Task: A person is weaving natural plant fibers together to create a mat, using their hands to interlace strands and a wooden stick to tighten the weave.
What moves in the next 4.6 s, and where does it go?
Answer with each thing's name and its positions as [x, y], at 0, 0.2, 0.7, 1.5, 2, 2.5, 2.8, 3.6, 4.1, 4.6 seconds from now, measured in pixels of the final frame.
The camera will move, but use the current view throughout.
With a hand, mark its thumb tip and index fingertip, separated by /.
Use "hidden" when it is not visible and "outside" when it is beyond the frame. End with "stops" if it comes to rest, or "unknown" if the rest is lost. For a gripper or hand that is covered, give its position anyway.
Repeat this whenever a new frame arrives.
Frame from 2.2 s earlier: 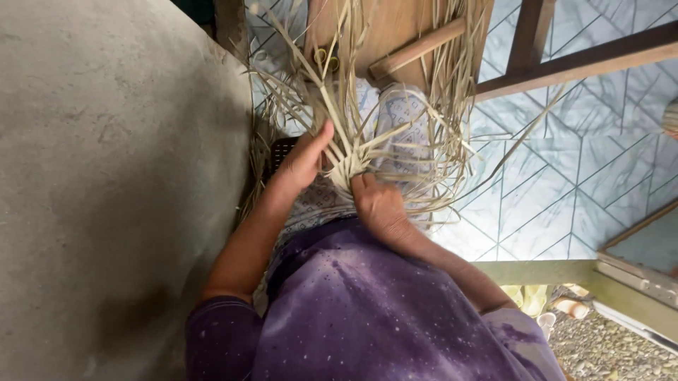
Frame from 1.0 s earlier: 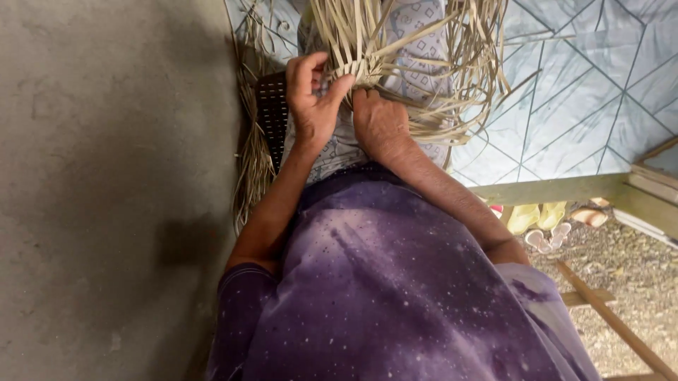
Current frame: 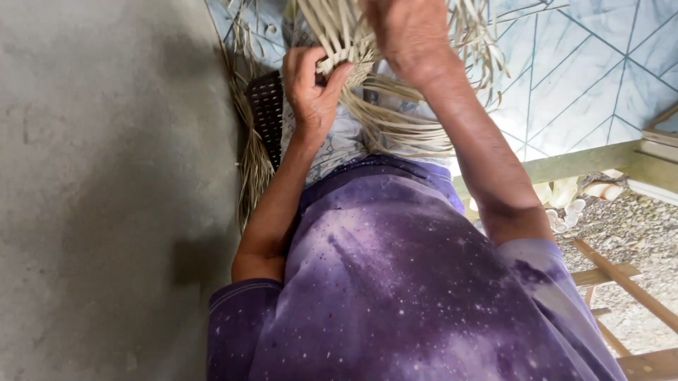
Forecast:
partly woven fiber mat: [351, 61] [355, 61] [361, 67] [380, 76] stops
single plant fiber strip: hidden hidden hidden hidden hidden hidden hidden [508, 34] [483, 40] [478, 26]
left hand: [353, 63]/[332, 51] [353, 64]/[332, 51] [367, 73]/[339, 60] outside outside outside outside [312, 25]/[311, 4] [323, 29]/[319, 10] outside
right hand: [367, 0]/[383, 8] [366, 14]/[390, 30] [437, 60]/[443, 75] [456, 19]/[465, 18] [480, 48]/[481, 36] [476, 68]/[481, 64] [477, 48]/[487, 49] [517, 9]/[520, 15] [502, 26]/[499, 17] [484, 18]/[483, 17]

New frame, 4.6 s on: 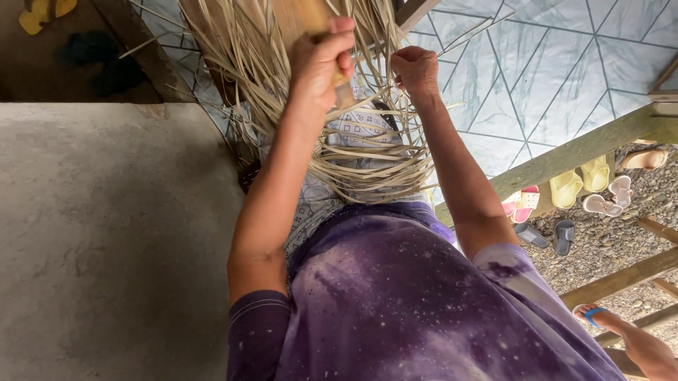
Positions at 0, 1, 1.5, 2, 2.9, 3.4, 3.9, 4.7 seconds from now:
flat wooden stick: [322, 37] [395, 56] [273, 110] [166, 157] [169, 166] [336, 111] [200, 82] [155, 105]
single plant fiber strip: [390, 66] [399, 87] [332, 111] [264, 141] [259, 169] [248, 149] [298, 163] [287, 210]
left hand: [353, 36]/[351, 25] [402, 96]/[393, 92] [289, 137]/[283, 141] [189, 180]/[185, 180] [220, 167]/[229, 169] [330, 138]/[323, 152] [214, 88]/[221, 110] [168, 93]/[185, 106]
right hand: [392, 58]/[391, 58] [409, 67]/[410, 74] [424, 61]/[411, 67] [424, 72]/[411, 76] [312, 171]/[313, 175] [326, 171]/[333, 187] [370, 185]/[366, 194] [347, 204]/[345, 213]

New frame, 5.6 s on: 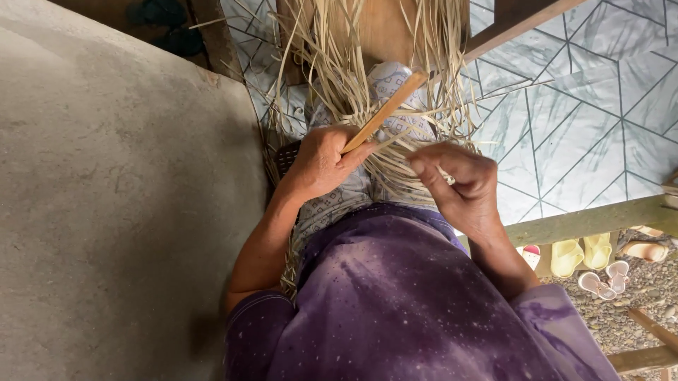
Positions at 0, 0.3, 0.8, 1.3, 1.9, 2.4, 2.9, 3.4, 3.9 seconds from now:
flat wooden stick: [376, 120] [313, 81] [406, 119] [276, 59] [325, 138] [381, 85] [279, 71] [378, 87] [292, 97]
single plant fiber strip: [390, 141] [368, 139] [402, 163] [361, 143] [392, 164] [392, 146] [339, 134] [392, 153] [377, 154]
left hand: [374, 142]/[348, 165] [337, 106]/[340, 127] [403, 149]/[386, 162] [294, 74]/[296, 96] [347, 128]/[336, 137] [382, 118]/[370, 134] [301, 94]/[293, 112] [377, 114]/[377, 125] [324, 107]/[325, 115]
right hand: [409, 161]/[407, 161] [399, 160]/[398, 163] [387, 175]/[395, 186] [460, 190]/[453, 192] [407, 170]/[402, 178] [390, 152]/[392, 134] [413, 160]/[409, 161] [413, 169]/[411, 173] [437, 156]/[432, 166]

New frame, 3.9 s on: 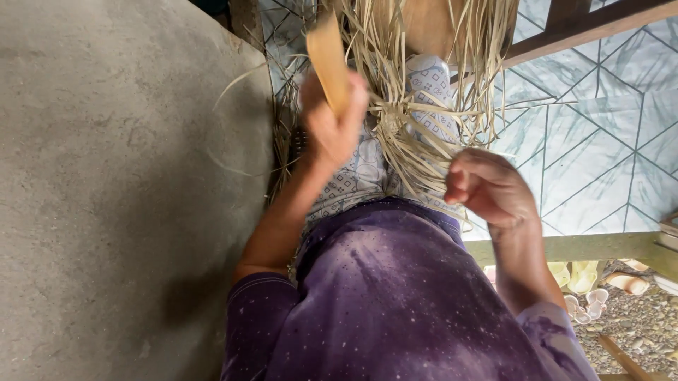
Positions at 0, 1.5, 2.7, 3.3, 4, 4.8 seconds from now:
flat wooden stick: [332, 74] [326, 50] [366, 133] [292, 42] [341, 51] [332, 62]
single plant fiber strip: [408, 148] [416, 135] [443, 172] [377, 137] [419, 146] [350, 112]
left hand: [363, 90]/[362, 99] [336, 75]/[332, 94] [395, 127]/[389, 135] [316, 50]/[315, 64] [350, 79]/[348, 97] [351, 84]/[337, 95]
right hand: [467, 160]/[460, 169] [517, 185]/[512, 175] [442, 154]/[439, 164] [444, 195]/[439, 200] [506, 198]/[509, 189] [424, 171]/[425, 175]

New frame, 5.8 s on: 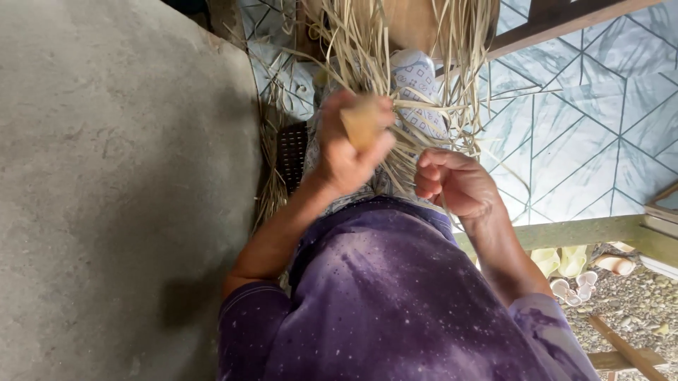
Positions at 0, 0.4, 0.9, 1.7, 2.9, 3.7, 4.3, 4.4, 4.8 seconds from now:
flat wooden stick: [361, 124] [359, 117] [424, 116] [439, 105] [297, 68] [404, 103] [250, 9] [264, 9] outside
single plant fiber strip: [418, 169] [417, 164] [414, 159] [351, 119] [375, 141] [405, 158] [588, 158] [599, 122] [611, 107]
left hand: [390, 123]/[389, 117] [357, 99]/[362, 116] [415, 144]/[395, 158] [424, 137]/[406, 139] [316, 67]/[316, 72] [412, 126]/[391, 136] [283, 12]/[286, 36] [295, 13]/[297, 37] outside/[365, 4]
right hand: [435, 154]/[429, 162] [425, 169]/[419, 176] [409, 177]/[410, 181] [403, 163]/[407, 164] [431, 189]/[427, 191] [408, 168]/[413, 179] [601, 172]/[595, 176] [609, 157]/[604, 159] [613, 145]/[604, 147]

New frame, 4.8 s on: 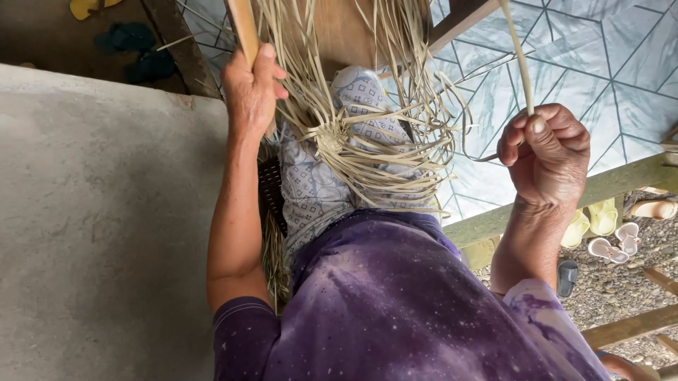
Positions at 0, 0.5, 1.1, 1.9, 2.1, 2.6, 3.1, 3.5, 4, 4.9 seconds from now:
flat wooden stick: [247, 42] outside [357, 16] stops
single plant fiber strip: [527, 85] [548, 51] [426, 62] [252, 43] [261, 95] [269, 140] [308, 139] [284, 139] [253, 123] [307, 128]
left hand: [269, 50]/[276, 52] [377, 7]/outside [433, 99]/[429, 74] [266, 147]/[263, 134] [342, 145]/[335, 134] [189, 152]/[184, 163] [338, 145]/[332, 136] [221, 150]/[216, 152] [126, 155]/[135, 170] [263, 154]/[273, 155]
right hand: [539, 121]/[533, 124] [536, 100]/[536, 94] [444, 94]/[445, 91] [387, 124]/[380, 120] [359, 143]/[356, 139] [409, 116]/[403, 120] [355, 151]/[348, 148] [391, 125]/[387, 126] [430, 116]/[425, 113] [449, 99]/[443, 96]

